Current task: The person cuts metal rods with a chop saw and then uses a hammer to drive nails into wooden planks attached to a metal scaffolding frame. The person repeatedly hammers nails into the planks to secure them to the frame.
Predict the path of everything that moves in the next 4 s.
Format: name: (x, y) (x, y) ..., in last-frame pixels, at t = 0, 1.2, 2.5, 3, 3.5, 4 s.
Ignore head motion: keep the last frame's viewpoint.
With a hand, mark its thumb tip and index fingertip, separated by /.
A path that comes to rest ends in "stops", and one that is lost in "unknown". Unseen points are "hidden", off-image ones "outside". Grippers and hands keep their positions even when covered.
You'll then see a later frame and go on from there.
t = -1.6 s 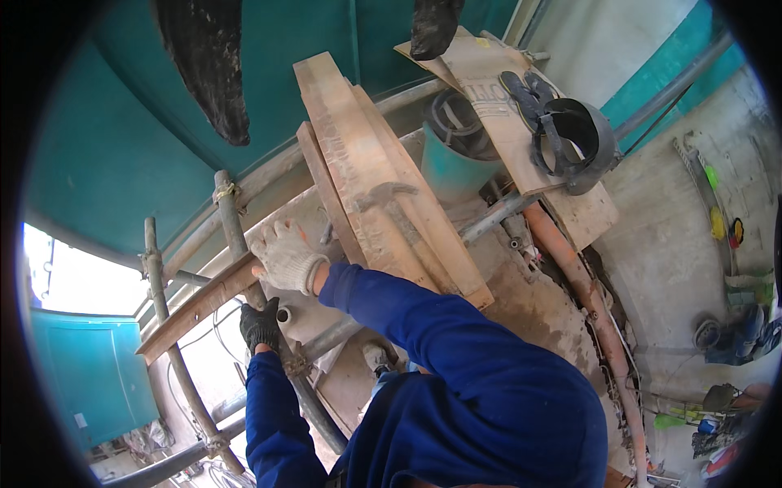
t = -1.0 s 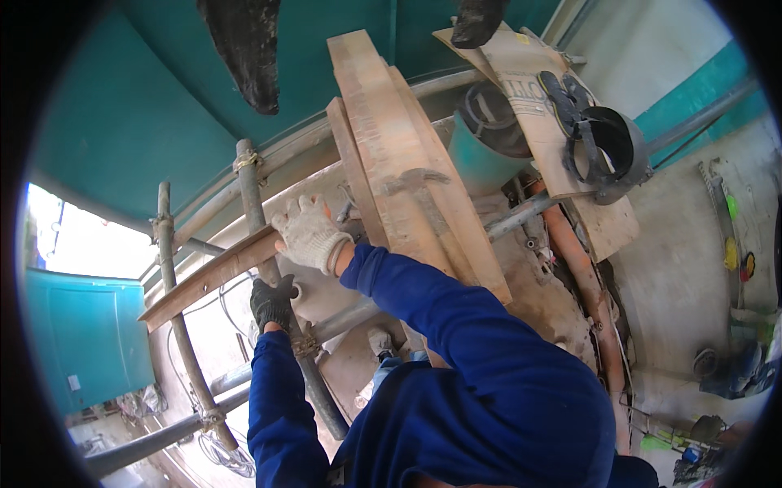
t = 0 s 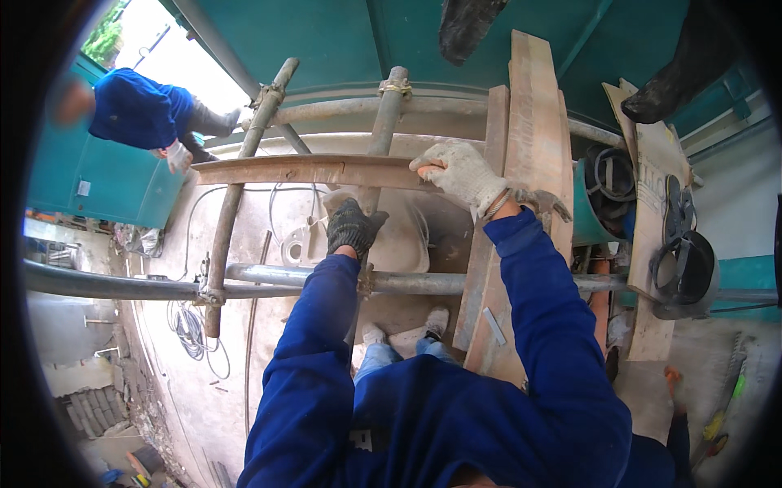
left hand: (383, 216)/(354, 208) (380, 218)/(347, 217) (386, 212)/(356, 211) (269, 376)/(277, 374) (411, 460)/(403, 459) (340, 435)/(341, 433)
right hand: (421, 172)/(419, 168) (539, 252)/(555, 234) (545, 266)/(561, 250) (401, 356)/(389, 331) (283, 362)/(260, 353) (228, 359)/(216, 351)

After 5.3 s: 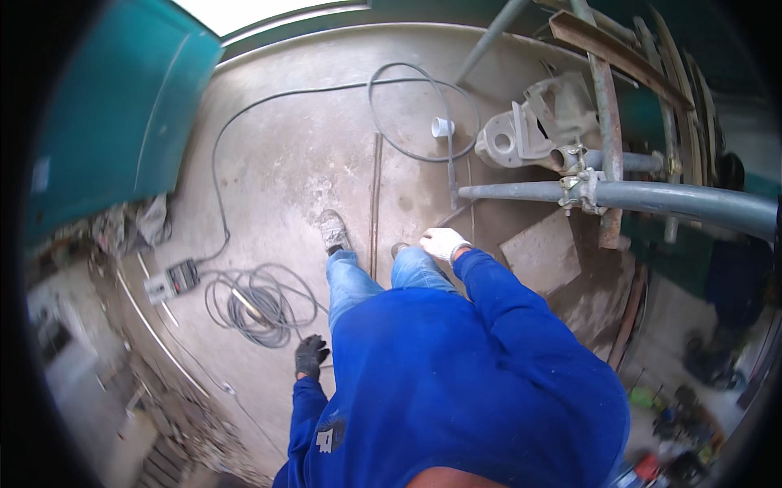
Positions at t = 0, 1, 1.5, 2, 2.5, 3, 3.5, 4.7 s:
welding clamp with grey cable: (453, 195) (416, 177) (472, 149) (456, 81) (477, 53) (469, 53) (480, 64) (475, 77)
left hand: (316, 336)/(317, 334) (301, 270)/(293, 270) (407, 140)/(407, 124) (418, 107)/(400, 101) (439, 64)/(419, 59) (427, 55)/(413, 43) (437, 60)/(421, 50) (434, 72)/(421, 58)
right hand: (421, 247)/(423, 243) (413, 180)/(419, 175) (414, 125)/(417, 111) (488, 57)/(472, 56) (509, 27)/(487, 19) (514, 36)/(487, 27) (526, 41)/(494, 28) (524, 46)/(488, 34)

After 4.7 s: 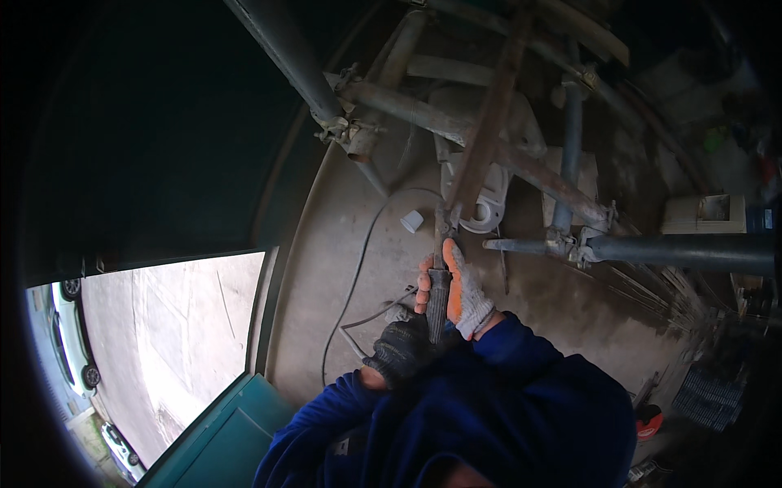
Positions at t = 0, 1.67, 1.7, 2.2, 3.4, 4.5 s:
welding clamp with grey cable: (440, 262) (430, 203) (430, 203) hidden hidden hidden
short metal rod: hidden hidden hidden (541, 450) (532, 407) (627, 433)
left hand: (455, 344)/(426, 330) (421, 402)/(420, 405) (438, 406)/(441, 409) (507, 411)/(509, 407) (587, 328)/(583, 323) (650, 368)/(647, 366)
right hand: (450, 239)/(426, 268) (450, 294)/(457, 294) (451, 298)/(459, 296) (431, 326)/(433, 319) (529, 398)/(524, 397) (621, 429)/(619, 428)

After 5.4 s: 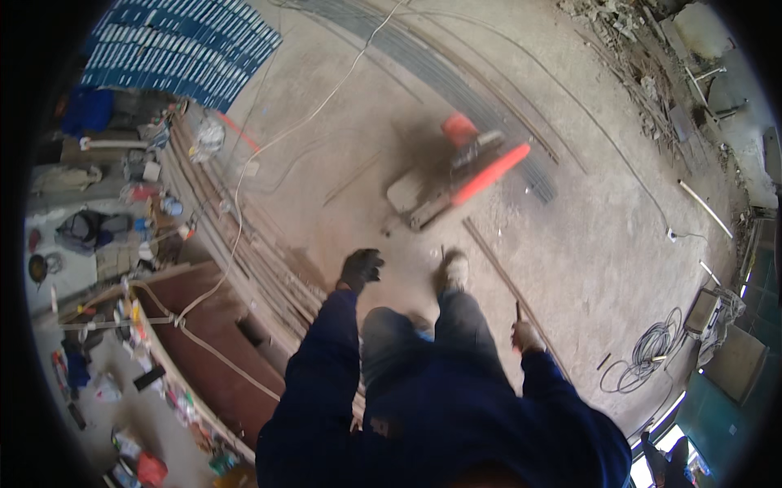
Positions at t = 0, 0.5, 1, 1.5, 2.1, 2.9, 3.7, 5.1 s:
short metal rod: (518, 315) (466, 323) (437, 254) (455, 252) (451, 233) (432, 214) (431, 214) (439, 216)
long rusty rebar piece: hidden (417, 168) (384, 128) stops
left hand: (374, 251)/(376, 252) (427, 175)/(426, 172) (371, 120)/(374, 122) (483, 148)/(476, 152) (478, 157)/(471, 157) (457, 157)/(452, 159) (447, 161)/(443, 162) (446, 162)/(441, 163)
right hand: (515, 323)/(510, 328) (455, 341)/(458, 345) (422, 264)/(423, 265) (439, 259)/(441, 257) (437, 239)/(439, 239) (426, 220)/(424, 223) (422, 224)/(425, 226) (434, 224)/(439, 220)

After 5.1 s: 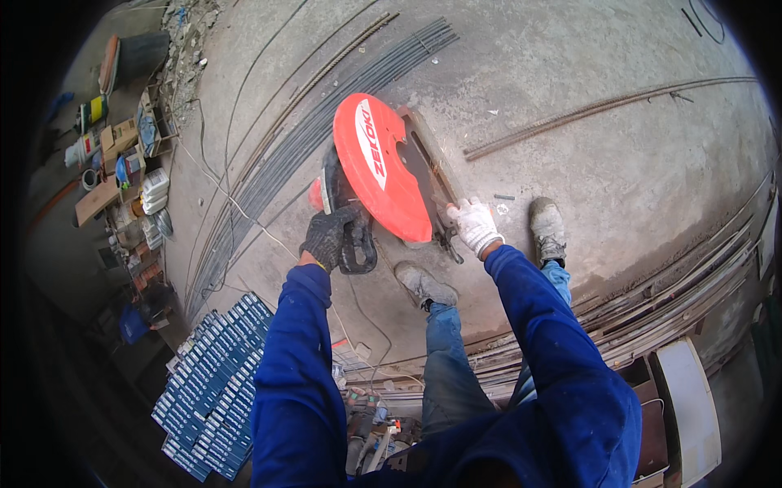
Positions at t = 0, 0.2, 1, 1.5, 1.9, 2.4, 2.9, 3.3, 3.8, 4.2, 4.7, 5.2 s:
short metal rod: (445, 205) (467, 197) (479, 192) (457, 182) (454, 184) (464, 181) (475, 178) (483, 176) (459, 186) (463, 177) (468, 167) (466, 183)
left hand: (352, 208)/(357, 211) (351, 208)/(356, 211) (351, 207)/(356, 207) (349, 205)/(353, 202) (349, 203)/(353, 204) (382, 206)/(384, 203) (397, 203)/(393, 191) (358, 200)/(359, 204) (362, 205)/(364, 204) (383, 199)/(381, 199) (389, 200)/(379, 198) (373, 213)/(376, 218)
right hand: (455, 214)/(450, 206) (466, 208)/(459, 207) (464, 191)/(458, 195) (445, 180)/(445, 182) (441, 181)/(442, 185) (447, 174)/(445, 180) (463, 163)/(460, 172) (491, 163)/(483, 171) (457, 177)/(456, 175) (452, 179)/(455, 188) (463, 171)/(460, 167) (466, 173)/(461, 188)

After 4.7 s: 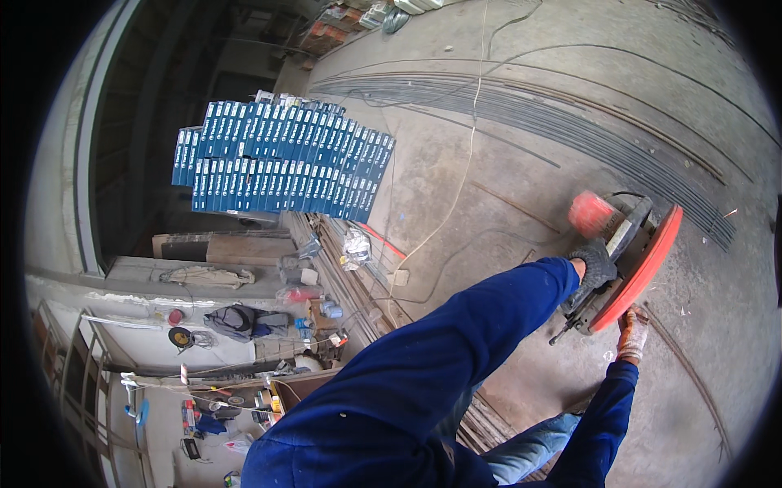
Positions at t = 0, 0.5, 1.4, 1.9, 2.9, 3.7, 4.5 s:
short metal rod: (635, 312) (631, 323) (588, 324) (590, 316) (587, 316) stops
left hand: (611, 275)/(603, 259) (597, 267)/(593, 270) (609, 246)/(604, 245) (612, 244)/(607, 238) (622, 239)/(622, 227) stops
right hand: (631, 310)/(632, 305) (640, 321)/(623, 320) (589, 328)/(581, 326) (577, 322)/(577, 324) (576, 318)/(581, 325) (577, 325)/(588, 323) (578, 330)/(592, 322)

